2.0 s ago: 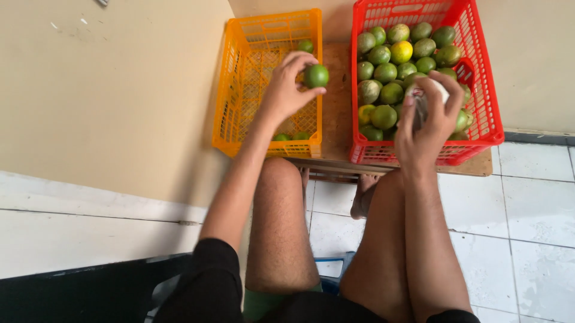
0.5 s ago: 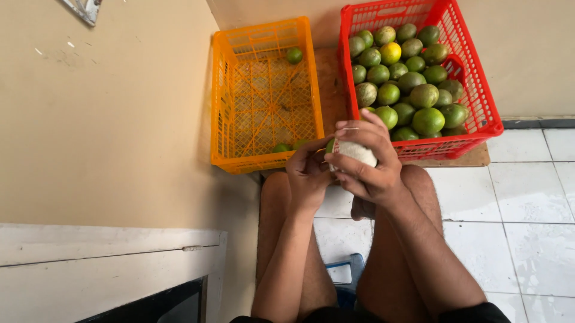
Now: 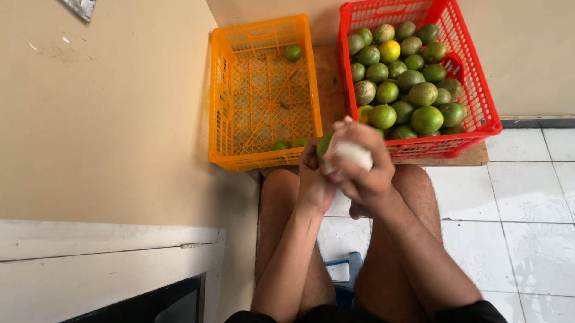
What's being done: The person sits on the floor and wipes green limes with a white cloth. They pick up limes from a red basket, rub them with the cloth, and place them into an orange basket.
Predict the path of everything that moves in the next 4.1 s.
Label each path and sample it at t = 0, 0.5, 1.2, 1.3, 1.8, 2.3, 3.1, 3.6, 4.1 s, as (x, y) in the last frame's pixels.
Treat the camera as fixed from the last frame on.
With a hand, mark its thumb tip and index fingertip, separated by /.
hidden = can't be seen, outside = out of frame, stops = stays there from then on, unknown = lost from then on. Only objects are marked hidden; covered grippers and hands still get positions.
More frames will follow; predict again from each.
green lime: (327, 146) (328, 143) (330, 137) (329, 136) (333, 143) (328, 148) (335, 142) (348, 148) (340, 142)
white printed cloth: (352, 154) (347, 140) (355, 131) (355, 132) (355, 139) (353, 156) (358, 136) (368, 133) (366, 133)
left hand: (342, 158)/(331, 146) (341, 156)/(336, 141) (332, 153)/(306, 121) (328, 150)/(316, 124) (327, 147)/(327, 127) (321, 153)/(336, 140) (343, 162)/(332, 133) (353, 164)/(335, 133) (341, 157)/(335, 126)
right hand: (332, 175)/(327, 159) (328, 147)/(325, 134) (340, 140)/(342, 107) (335, 143)/(341, 110) (327, 157)/(335, 121) (327, 174)/(326, 157) (339, 142)/(342, 115) (370, 134)/(351, 117) (359, 144)/(358, 109)

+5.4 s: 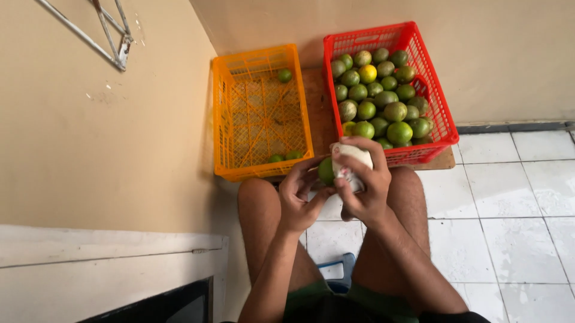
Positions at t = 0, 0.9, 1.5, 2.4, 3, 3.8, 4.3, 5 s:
green lime: (328, 171) (332, 185) (331, 170) (328, 179) (323, 166) (332, 153) (335, 135) (326, 130)
white printed cloth: (352, 165) (358, 189) (351, 164) (346, 168) (349, 167) (356, 150) (356, 135) (345, 128)
left hand: (338, 188)/(324, 159) (342, 205)/(327, 173) (340, 194)/(332, 158) (329, 187)/(329, 160) (325, 178)/(325, 153) (332, 164)/(335, 141) (333, 144)/(335, 127) (318, 140)/(314, 117)
right hand: (335, 179)/(331, 156) (337, 217)/(339, 195) (328, 175)/(333, 151) (328, 199)/(326, 158) (331, 190)/(325, 172) (339, 168)/(335, 145) (340, 138)/(342, 119) (322, 138)/(336, 111)

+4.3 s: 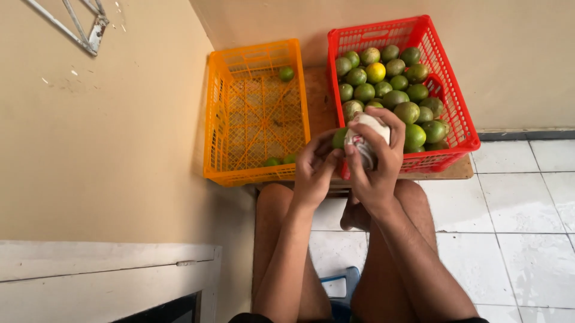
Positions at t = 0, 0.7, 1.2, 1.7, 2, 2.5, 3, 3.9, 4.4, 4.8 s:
green lime: (341, 140) (331, 135) (329, 142) (334, 143) (335, 140) (340, 142) (344, 146) (336, 145) (330, 143) (341, 155)
white printed cloth: (367, 140) (353, 132) (353, 132) (355, 132) (356, 135) (362, 132) (364, 132) (359, 139) (354, 141) (364, 145)
left hand: (339, 150)/(341, 131) (321, 145)/(318, 120) (335, 158)/(325, 127) (337, 159)/(326, 127) (335, 157)/(322, 121) (342, 157)/(320, 117) (349, 165)/(337, 131) (350, 161)/(336, 131) (348, 160)/(326, 137) (349, 170)/(337, 142)
right hand: (348, 143)/(349, 121) (326, 143)/(343, 111) (338, 144)/(333, 123) (365, 131)/(350, 113) (348, 143)/(349, 115) (358, 140)/(354, 117) (367, 138)/(359, 115) (343, 152)/(337, 136) (336, 154)/(340, 132) (350, 159)/(345, 138)

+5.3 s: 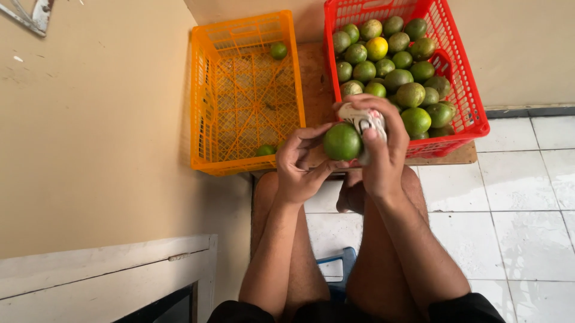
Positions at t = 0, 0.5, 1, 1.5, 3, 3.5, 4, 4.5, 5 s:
green lime: (342, 142) (335, 141) (328, 141) (346, 139) (352, 147) (361, 136) (349, 158) (354, 132) (390, 96)
white printed cloth: (366, 126) (346, 137) (353, 148) (369, 126) (376, 138) (369, 116) (377, 149) (361, 129) (411, 89)
left hand: (349, 165)/(329, 129) (338, 149)/(332, 121) (346, 158)/(332, 129) (356, 153)/(346, 121) (360, 172)/(346, 133) (363, 145)/(353, 126) (353, 160)/(353, 138) (350, 142)/(344, 119) (348, 142)/(334, 108)
right hand: (367, 132)/(350, 108) (320, 154)/(319, 141) (329, 169)/(326, 151) (356, 133)/(350, 107) (369, 147)/(366, 115) (381, 121)/(364, 100) (356, 169)/(359, 145) (372, 114)/(344, 116) (368, 102)/(407, 60)

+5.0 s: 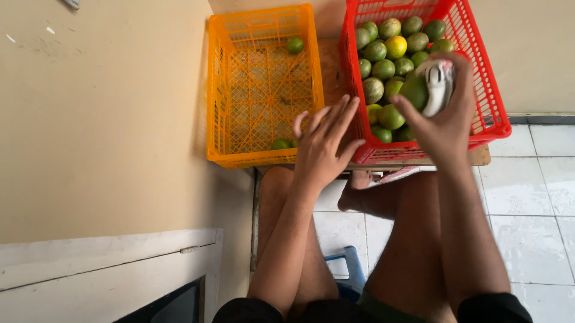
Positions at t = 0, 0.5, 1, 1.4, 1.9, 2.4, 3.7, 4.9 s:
green lime: (414, 92) (407, 58) hidden hidden hidden (419, 62) stops
green lime: (295, 45) (295, 45) (295, 45) (295, 45) (304, 48) hidden hidden (378, 146)
white printed cloth: (437, 86) (419, 45) (408, 57) (395, 62) (404, 49) (330, 145) (381, 156) (393, 140)
left hand: (363, 138)/(354, 102) (343, 137)/(321, 105) (292, 68)/(300, 35) (291, 64)/(294, 45) (312, 53)/(296, 38) (322, 150)/(326, 131) (360, 155)/(357, 140) (366, 156)/(361, 128)
right hand: (390, 97)/(436, 56) (405, 54)/(424, 30) (401, 67)/(406, 33) (386, 75)/(388, 41) (394, 65)/(399, 26) (301, 159)/(313, 120) (355, 174)/(356, 154) (383, 156)/(383, 122)

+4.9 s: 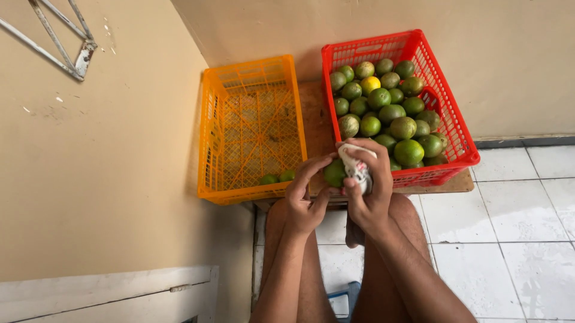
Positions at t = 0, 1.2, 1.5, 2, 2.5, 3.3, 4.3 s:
green lime: (336, 173) (339, 169) (339, 168) (337, 167) (319, 170) hidden (338, 176)
white printed cloth: (357, 166) (357, 162) (354, 163) (346, 151) (304, 156) (342, 163) (333, 166)
left hand: (338, 182)/(330, 156) (348, 177)/(332, 163) (346, 182)/(335, 158) (345, 175)/(327, 150) (319, 169)/(292, 148) (348, 179)/(350, 160) (314, 173)/(325, 159)
right hand: (348, 181)/(347, 150) (343, 168)/(344, 143) (331, 169)/(338, 147) (325, 174)/(350, 120) (322, 185)/(328, 153) (339, 164)/(352, 142) (335, 199)/(342, 164)

